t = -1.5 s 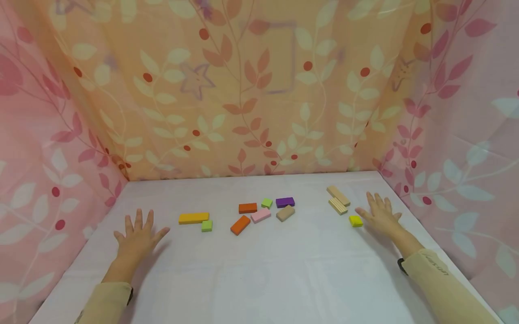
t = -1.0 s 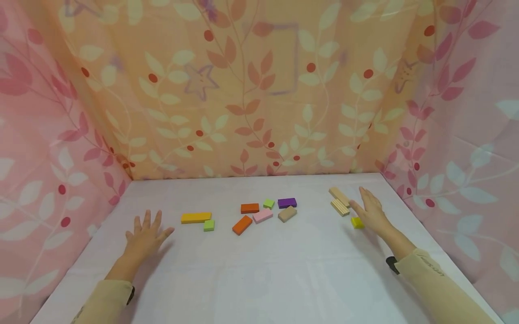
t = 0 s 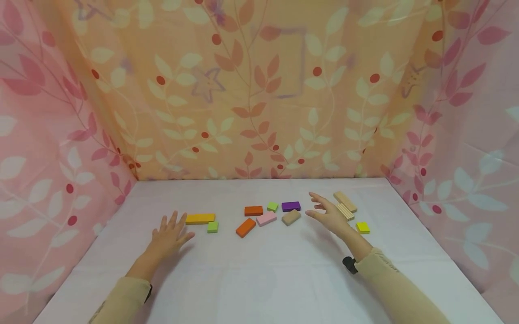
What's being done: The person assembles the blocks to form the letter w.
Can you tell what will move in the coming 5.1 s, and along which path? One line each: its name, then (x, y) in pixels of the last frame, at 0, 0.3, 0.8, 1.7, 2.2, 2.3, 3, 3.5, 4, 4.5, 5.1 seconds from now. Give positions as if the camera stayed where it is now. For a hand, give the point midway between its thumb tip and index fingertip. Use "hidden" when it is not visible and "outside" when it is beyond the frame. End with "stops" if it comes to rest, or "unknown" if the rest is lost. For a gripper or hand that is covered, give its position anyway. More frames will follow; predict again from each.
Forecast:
orange rectangular block: (246, 228) (246, 228) (246, 228) (244, 229) (237, 227) (237, 227) (234, 225) stops
long yellow block: (200, 219) (200, 219) (200, 219) (200, 219) (200, 219) (200, 219) (200, 220) (201, 222) (205, 235) (221, 252) (235, 252)
left hand: (188, 225) (189, 225) (191, 225) (195, 227) (194, 227) (194, 227) (191, 226) (193, 234) (199, 248) (218, 261) (235, 260)
right hand: (308, 202) (285, 212) (256, 223) (243, 229) (235, 220) stops

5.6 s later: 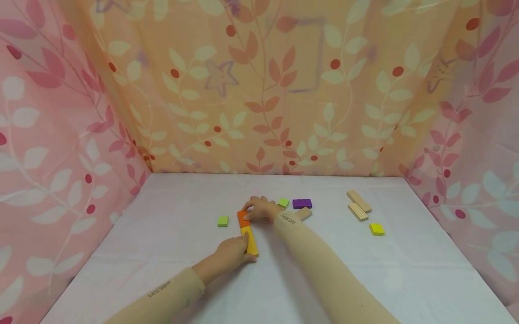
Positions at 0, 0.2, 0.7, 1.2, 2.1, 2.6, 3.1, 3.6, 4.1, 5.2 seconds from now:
small green square block: (223, 221) (223, 221) (223, 221) (223, 221) (223, 221) (223, 221) (228, 222) (255, 209) (270, 239) (263, 254)
left hand: (250, 249) (251, 249) (250, 249) (250, 249) (251, 254) (251, 254) (251, 254) (245, 244) (249, 231) (247, 226)

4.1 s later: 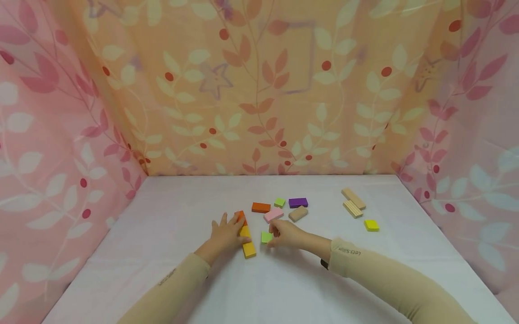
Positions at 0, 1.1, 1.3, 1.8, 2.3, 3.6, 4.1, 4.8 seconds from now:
small green square block: (267, 238) (261, 253) stops
pink rectangular block: (273, 215) (273, 215) (273, 215) (273, 215) (273, 215) (275, 214) (275, 217) (272, 236)
right hand: (268, 243) (259, 257) (258, 256) (259, 254) (275, 219) (279, 213) (273, 210) (269, 235)

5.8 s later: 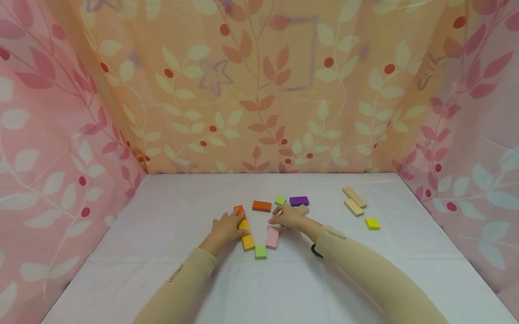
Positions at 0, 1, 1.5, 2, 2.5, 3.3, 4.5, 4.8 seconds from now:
orange rectangular block: (262, 206) (261, 207) (271, 203) (277, 209) (275, 216) stops
right hand: (269, 220) (267, 210) (276, 201) (278, 203) (276, 214) (276, 218) (277, 196) (278, 199)

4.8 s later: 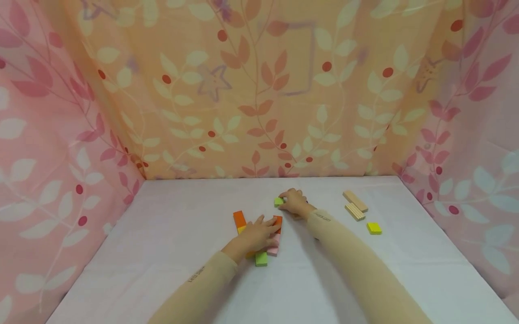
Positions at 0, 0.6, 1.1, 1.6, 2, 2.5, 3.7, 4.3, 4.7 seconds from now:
small green square block: (278, 202) (285, 212) stops
tan wooden block: (298, 216) hidden hidden hidden (302, 214) (302, 215) (301, 226) stops
right hand: (278, 204) (285, 215) (286, 216) (288, 212) (307, 213) (305, 218) (302, 228) (299, 228) (300, 223)

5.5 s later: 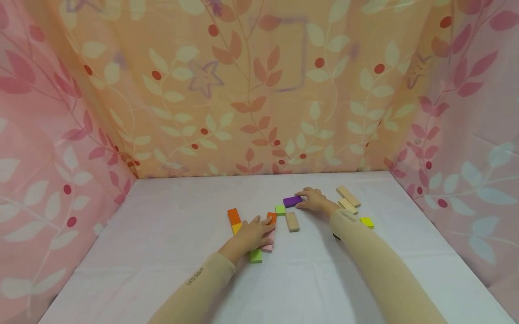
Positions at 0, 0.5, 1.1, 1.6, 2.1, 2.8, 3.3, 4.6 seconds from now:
purple rectangular block: (292, 201) (296, 200) (308, 215) (304, 243) (302, 245) (298, 241) stops
right hand: (295, 201) (300, 200) (309, 209) (302, 235) (302, 248) (298, 244) (298, 242) (364, 226)

